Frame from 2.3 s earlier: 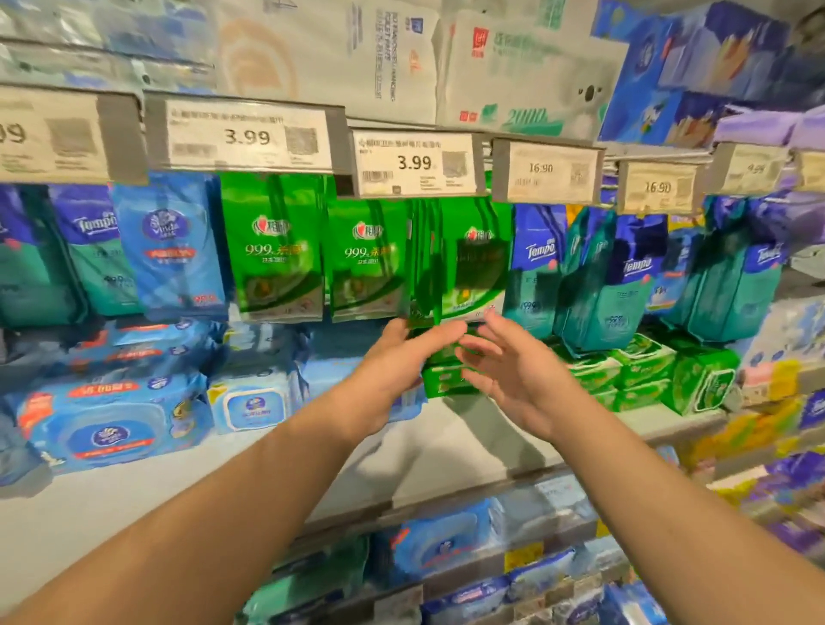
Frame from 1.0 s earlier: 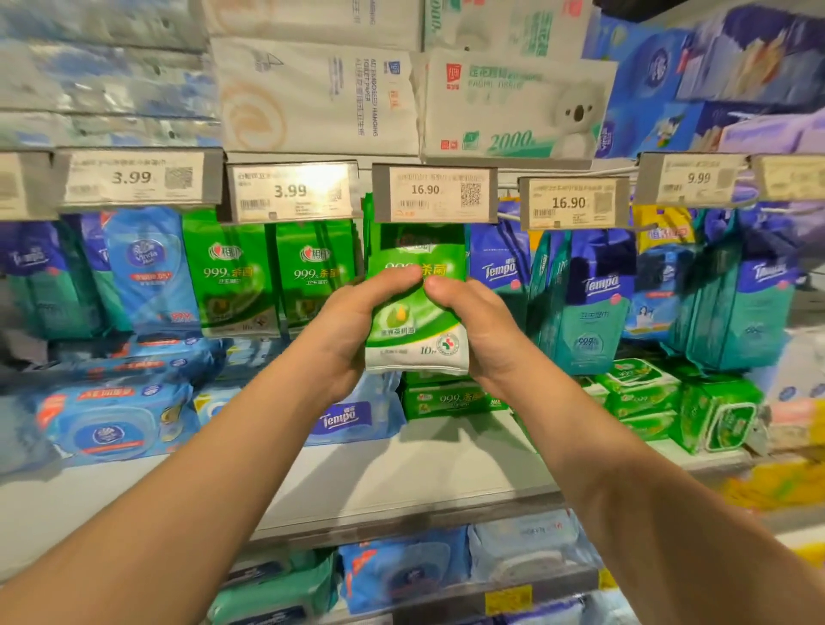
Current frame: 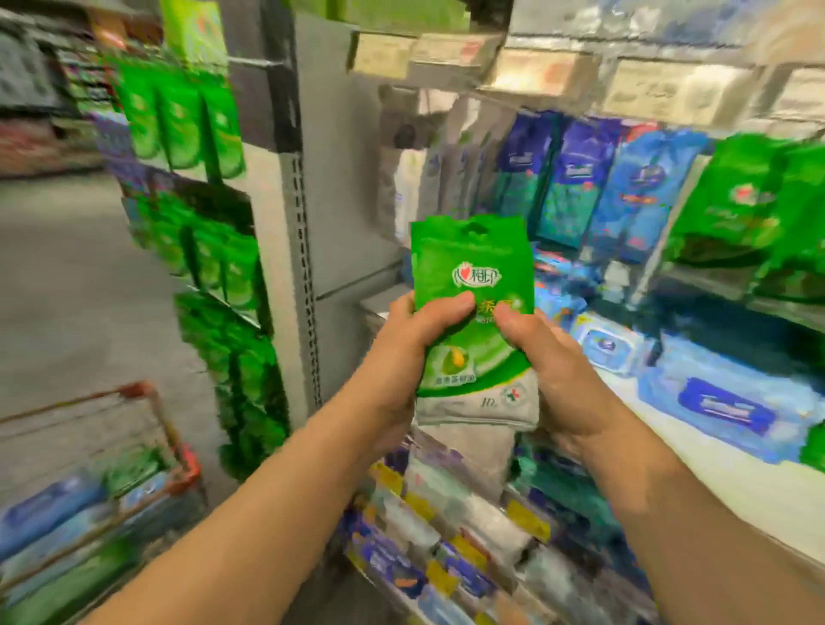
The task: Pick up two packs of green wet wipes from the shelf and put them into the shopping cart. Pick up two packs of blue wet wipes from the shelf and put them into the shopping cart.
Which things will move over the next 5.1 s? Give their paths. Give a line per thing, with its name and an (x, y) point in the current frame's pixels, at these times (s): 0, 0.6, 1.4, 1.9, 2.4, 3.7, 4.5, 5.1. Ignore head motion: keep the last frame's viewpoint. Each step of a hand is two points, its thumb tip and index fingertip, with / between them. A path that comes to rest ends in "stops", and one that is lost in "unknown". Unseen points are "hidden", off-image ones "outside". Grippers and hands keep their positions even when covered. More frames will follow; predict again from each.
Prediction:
green wet wipe packs: (474, 322) (11, 393) outside outside outside outside stops
left hand: (470, 310)/(460, 301) (33, 378)/(59, 383) outside outside outside (69, 352)/(87, 317) outside outside
right hand: (471, 312)/(448, 299) (15, 361)/(1, 383) outside outside outside (121, 372)/(163, 345) outside outside

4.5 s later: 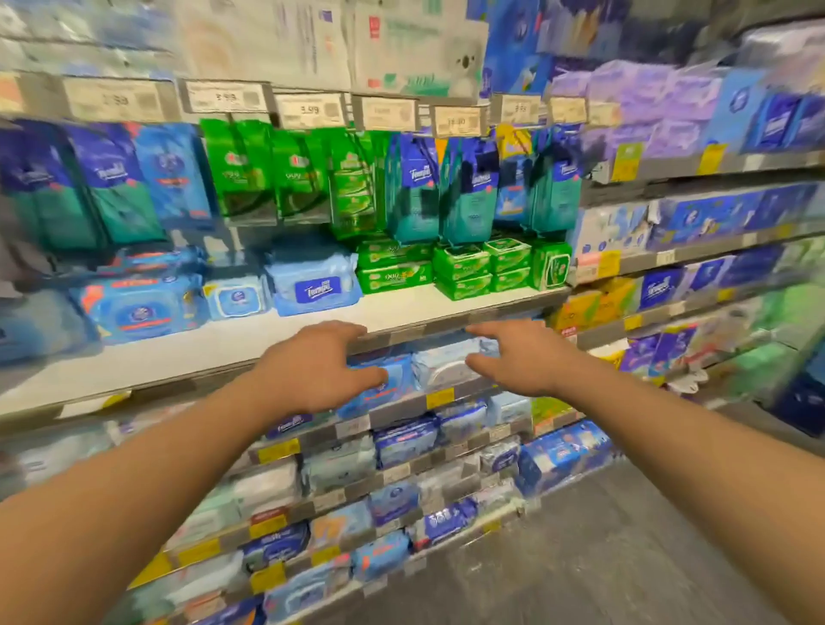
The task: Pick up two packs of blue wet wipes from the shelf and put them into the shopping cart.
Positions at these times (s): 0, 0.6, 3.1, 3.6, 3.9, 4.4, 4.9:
teal and blue Tempo wet wipe packs: (470, 191) (470, 191) (212, 410) outside outside hidden hidden
left hand: (393, 370)/(367, 326) (484, 250)/(455, 235) (231, 406)/(197, 420) outside outside unknown
right hand: (471, 353)/(472, 321) (526, 271)/(530, 256) (203, 429)/(198, 445) outside outside unknown

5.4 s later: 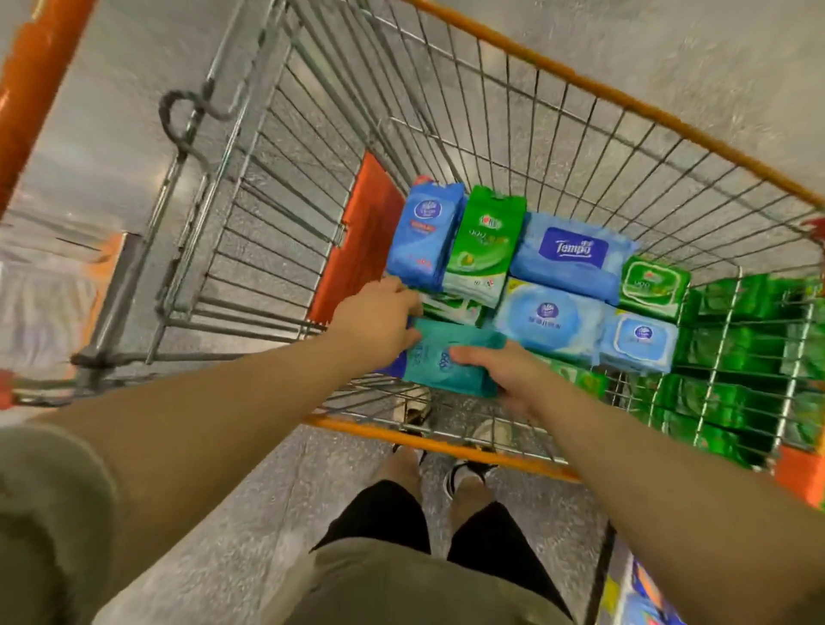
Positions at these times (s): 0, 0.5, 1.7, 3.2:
left hand: (422, 334)/(416, 307) (449, 335)/(431, 303) unknown
right hand: (443, 358)/(445, 344) (504, 336)/(517, 363) unknown

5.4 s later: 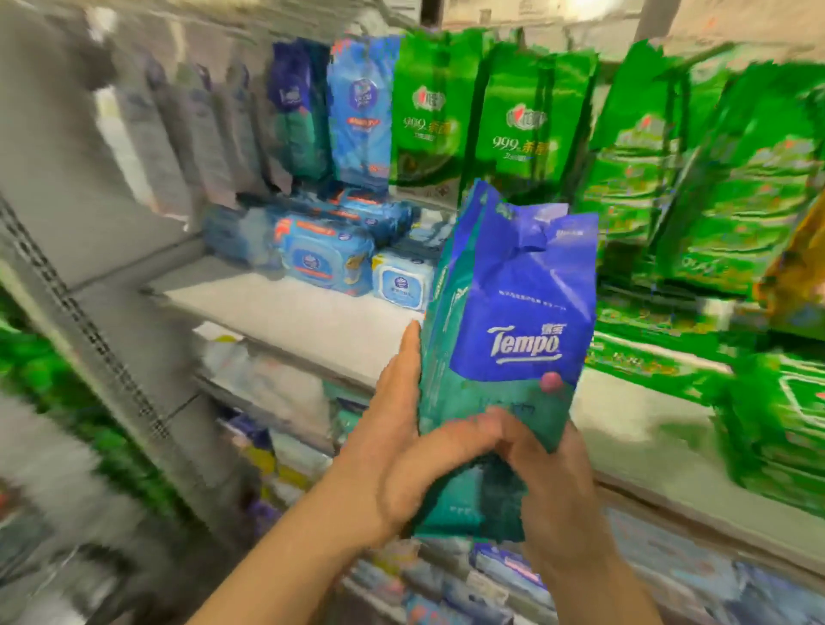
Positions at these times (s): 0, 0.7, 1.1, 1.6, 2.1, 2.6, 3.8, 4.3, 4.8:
teal and blue Tempo wet wipe packs: (505, 367) outside outside outside outside outside outside stops
left hand: (514, 427)/(466, 309) outside outside outside outside outside outside outside outside
right hand: (483, 425)/(465, 374) outside outside outside outside outside outside outside outside

